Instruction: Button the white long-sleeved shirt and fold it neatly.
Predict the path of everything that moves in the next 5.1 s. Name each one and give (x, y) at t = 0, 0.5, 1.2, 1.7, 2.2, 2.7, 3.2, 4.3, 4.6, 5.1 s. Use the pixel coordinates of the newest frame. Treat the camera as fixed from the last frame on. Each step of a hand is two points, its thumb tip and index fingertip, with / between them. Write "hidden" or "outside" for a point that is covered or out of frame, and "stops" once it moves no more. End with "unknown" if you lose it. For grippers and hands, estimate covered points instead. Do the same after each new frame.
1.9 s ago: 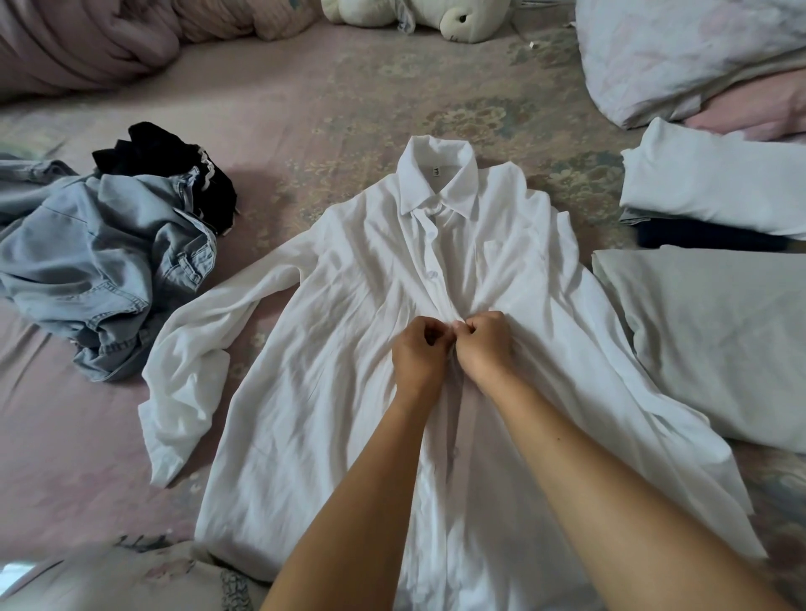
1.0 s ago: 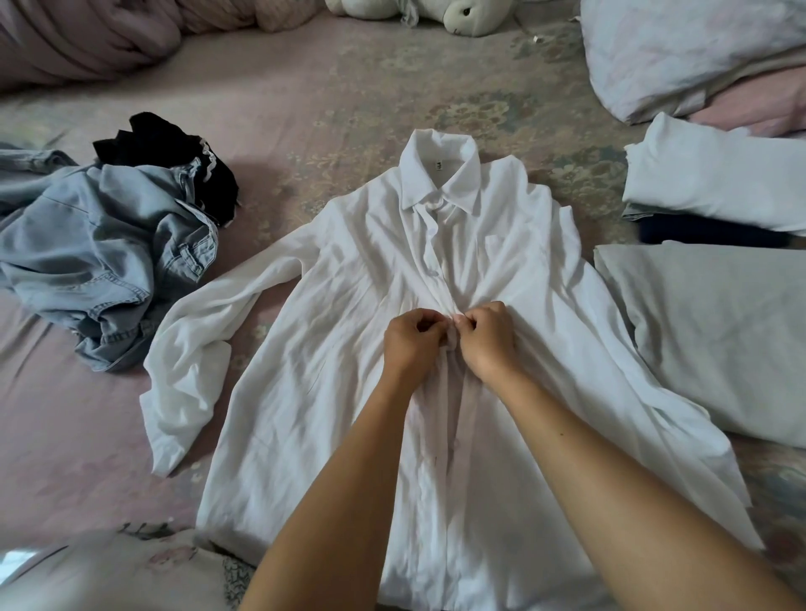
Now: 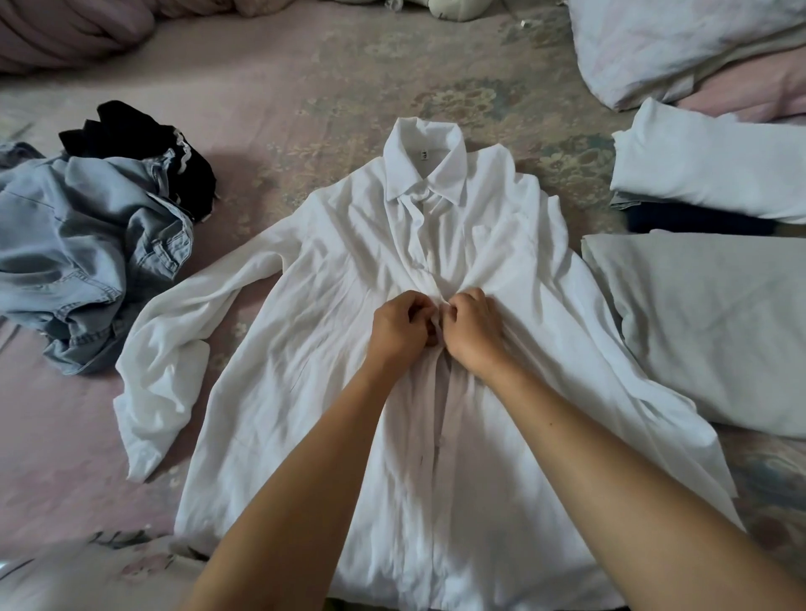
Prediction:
white long-sleeved shirt: (436, 322) (435, 322) (434, 329) (430, 334) (431, 341) stops
left hand: (419, 313)/(430, 316) (422, 326)/(432, 324) (422, 379)/(416, 388) (414, 378)/(413, 390) (422, 385)/(421, 408) (428, 387)/(433, 397) (431, 390)/(433, 398) (424, 398)/(437, 403) (426, 394)/(438, 401) (425, 394)/(435, 412)
right hand: (447, 301)/(451, 309) (443, 318)/(450, 322) (459, 375)/(457, 375) (452, 353)/(460, 356) (441, 374)/(447, 401) (441, 379)/(434, 391) (436, 373)/(441, 404) (443, 381)/(430, 393) (441, 379)/(432, 392) (445, 387)/(442, 378)

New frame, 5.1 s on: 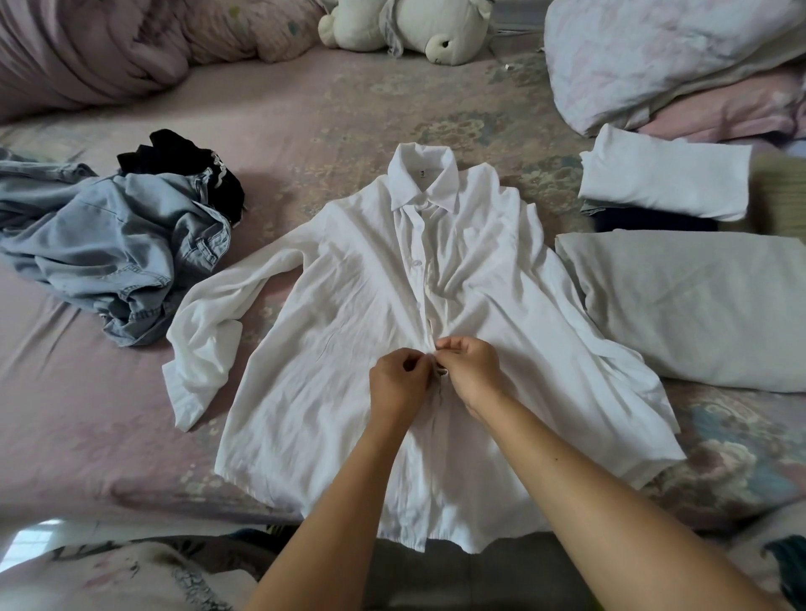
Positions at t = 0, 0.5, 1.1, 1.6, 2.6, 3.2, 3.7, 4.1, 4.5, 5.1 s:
left hand: (424, 358)/(432, 372) (420, 361)/(428, 375) (411, 405)/(411, 415) (403, 409)/(416, 405) (432, 414)/(423, 408) (430, 412)/(436, 415) (426, 404)/(429, 422) (440, 491)/(418, 464) (438, 497)/(408, 414) (357, 498)/(395, 451)
right hand: (441, 354)/(438, 346) (450, 352)/(442, 346) (440, 404)/(452, 409) (444, 398)/(458, 425) (439, 400)/(459, 433) (442, 399)/(451, 424) (447, 400)/(447, 406) (459, 470)/(461, 454) (472, 451)/(470, 428) (551, 511)/(530, 433)

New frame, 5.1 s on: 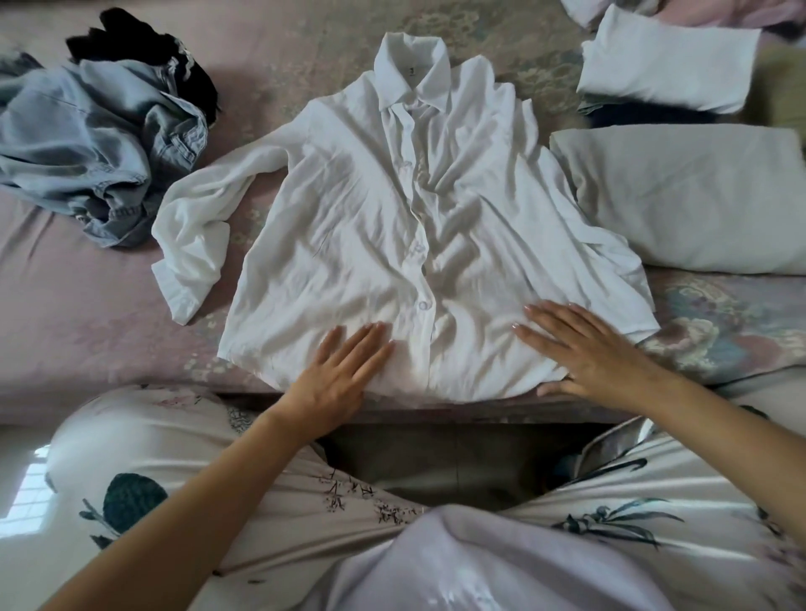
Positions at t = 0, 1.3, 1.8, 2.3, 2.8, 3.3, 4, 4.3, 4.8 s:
white long-sleeved shirt: (419, 217) (419, 233) (419, 234) (416, 244) (412, 232) (415, 230) (429, 235) (418, 227) (426, 215)
left hand: (355, 382)/(389, 336) (353, 392)/(356, 383) (337, 381)/(339, 388) (313, 371)/(313, 390) (276, 304)/(276, 309) (315, 358)/(333, 364) (446, 323)/(434, 271) (483, 269)/(462, 256) (480, 275)/(468, 246)
right hand: (532, 384)/(516, 318) (518, 354)/(507, 348) (545, 383)/(540, 376) (571, 348)/(571, 360) (615, 302)/(603, 302) (609, 332)/(605, 345) (489, 322)/(487, 283) (619, 271)/(644, 279) outside

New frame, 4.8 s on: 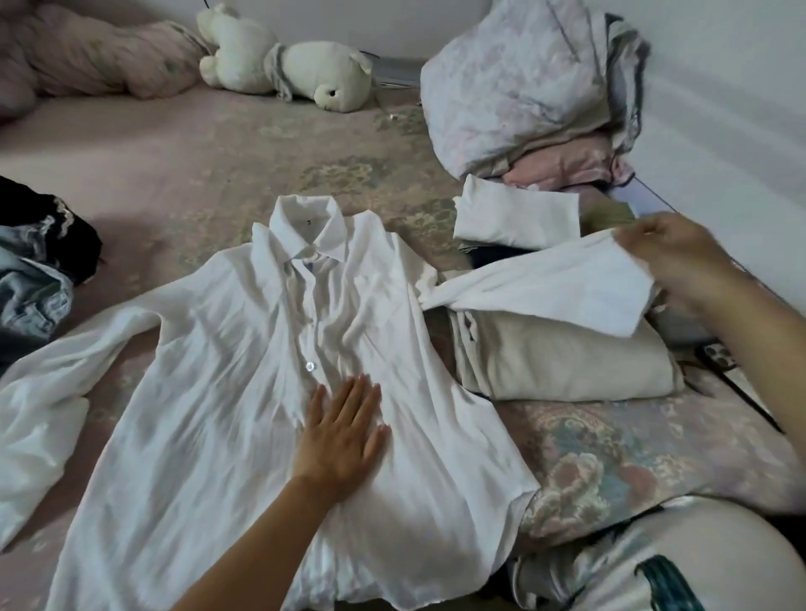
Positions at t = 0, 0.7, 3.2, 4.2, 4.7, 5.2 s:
white long-sleeved shirt: (314, 378) (328, 375) hidden (344, 321) (379, 310) (339, 326)
left hand: (380, 424)/(369, 390) (610, 259)/(580, 247) unknown
right hand: (617, 225)/(622, 233) (582, 228)/(578, 211) unknown

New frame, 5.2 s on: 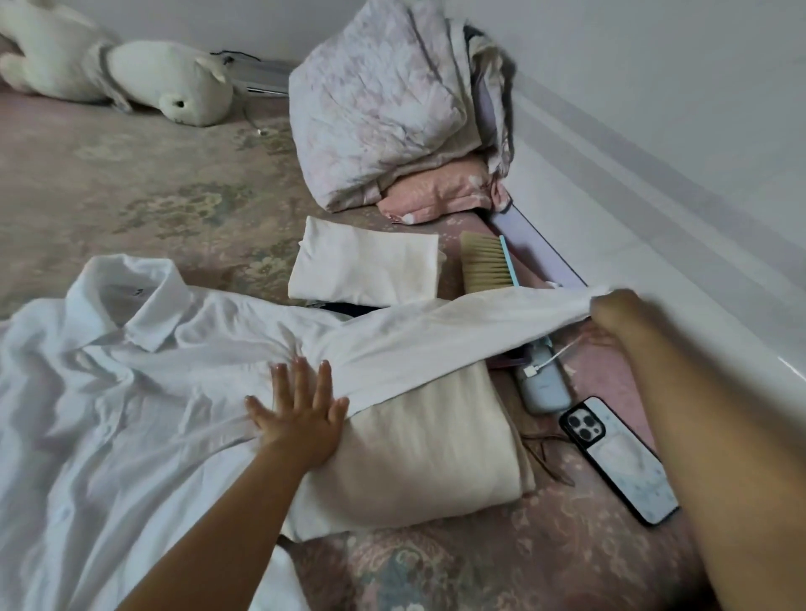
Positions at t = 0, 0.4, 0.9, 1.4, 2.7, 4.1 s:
white long-sleeved shirt: (83, 460) (58, 516) outside (79, 517) (130, 391) (113, 390)
left hand: (340, 394)/(322, 359) (344, 388)/(325, 355) outside/(35, 301) outside (1, 244)/outside outside
right hand: (584, 308)/(581, 304) (570, 237)/(554, 241) outside/(9, 229) (90, 380)/(104, 359) (172, 230)/(187, 223) (249, 290)/(225, 268)

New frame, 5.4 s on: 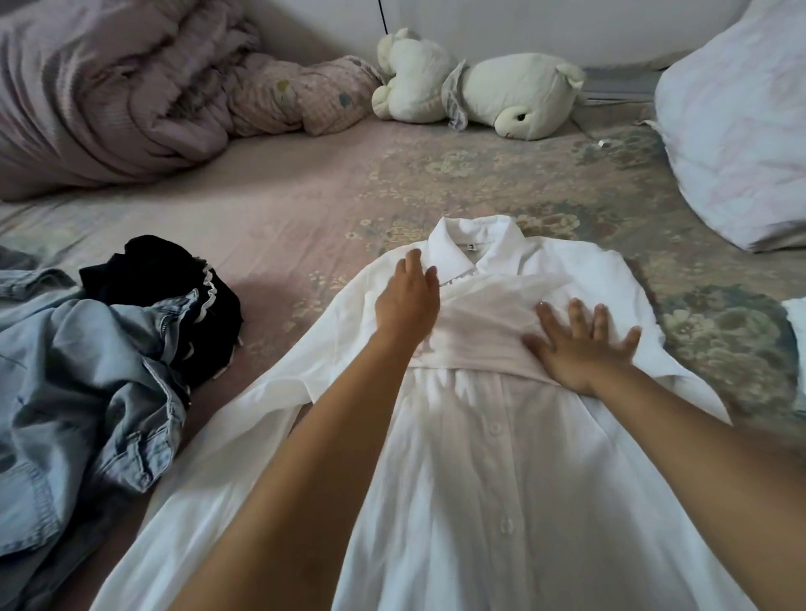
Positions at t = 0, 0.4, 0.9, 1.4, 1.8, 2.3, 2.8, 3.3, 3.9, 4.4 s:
white long-sleeved shirt: (497, 441) (494, 442) (495, 503) (493, 560) (497, 596) (512, 609) outside (499, 603) outside outside
left hand: (430, 281)/(411, 257) (437, 324)/(424, 289) (236, 551)/(224, 529) outside/(113, 592) outside outside outside outside outside outside
right hand: (522, 334)/(542, 301) (527, 336)/(543, 302) (522, 516)/(530, 452) outside outside outside outside outside outside outside

